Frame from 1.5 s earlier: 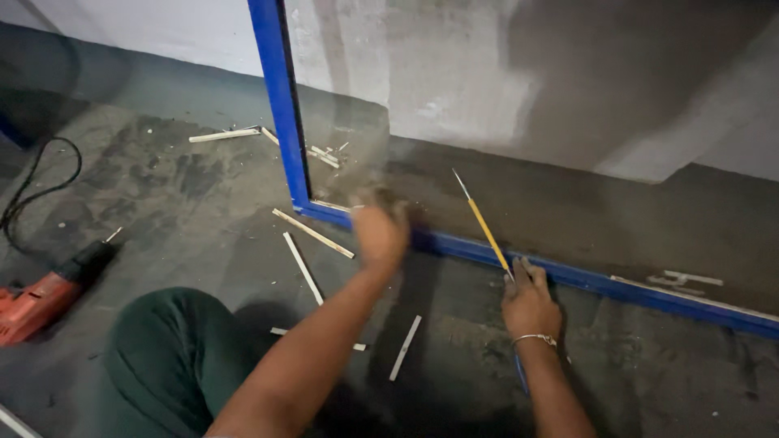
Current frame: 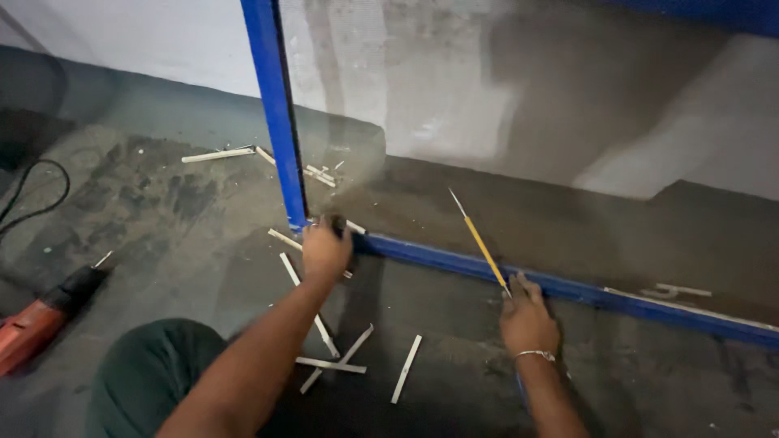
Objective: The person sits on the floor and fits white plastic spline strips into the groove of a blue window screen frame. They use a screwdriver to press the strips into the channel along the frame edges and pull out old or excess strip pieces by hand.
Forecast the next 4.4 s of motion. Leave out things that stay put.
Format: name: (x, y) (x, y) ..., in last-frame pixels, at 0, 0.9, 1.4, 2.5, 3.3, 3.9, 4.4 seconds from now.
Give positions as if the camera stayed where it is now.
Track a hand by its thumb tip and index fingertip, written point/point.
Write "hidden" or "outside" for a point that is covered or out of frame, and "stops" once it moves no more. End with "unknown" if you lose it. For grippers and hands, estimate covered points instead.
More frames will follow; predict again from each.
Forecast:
yellow-shafted screwdriver: (482, 247) (486, 249) (464, 264) (461, 265) (434, 263) (439, 260) (390, 212)
left hand: (349, 229)/(337, 218) (383, 264)/(374, 240) (353, 244)/(348, 228) (365, 246)/(359, 235) (364, 245)/(353, 226) (369, 241)/(357, 224) (372, 239)/(362, 217)
right hand: (509, 297)/(513, 278) (512, 306)/(516, 284) (513, 307)/(516, 293) (534, 283)/(521, 276) (479, 282)/(481, 274) (490, 287)/(490, 270) (411, 193)/(423, 197)

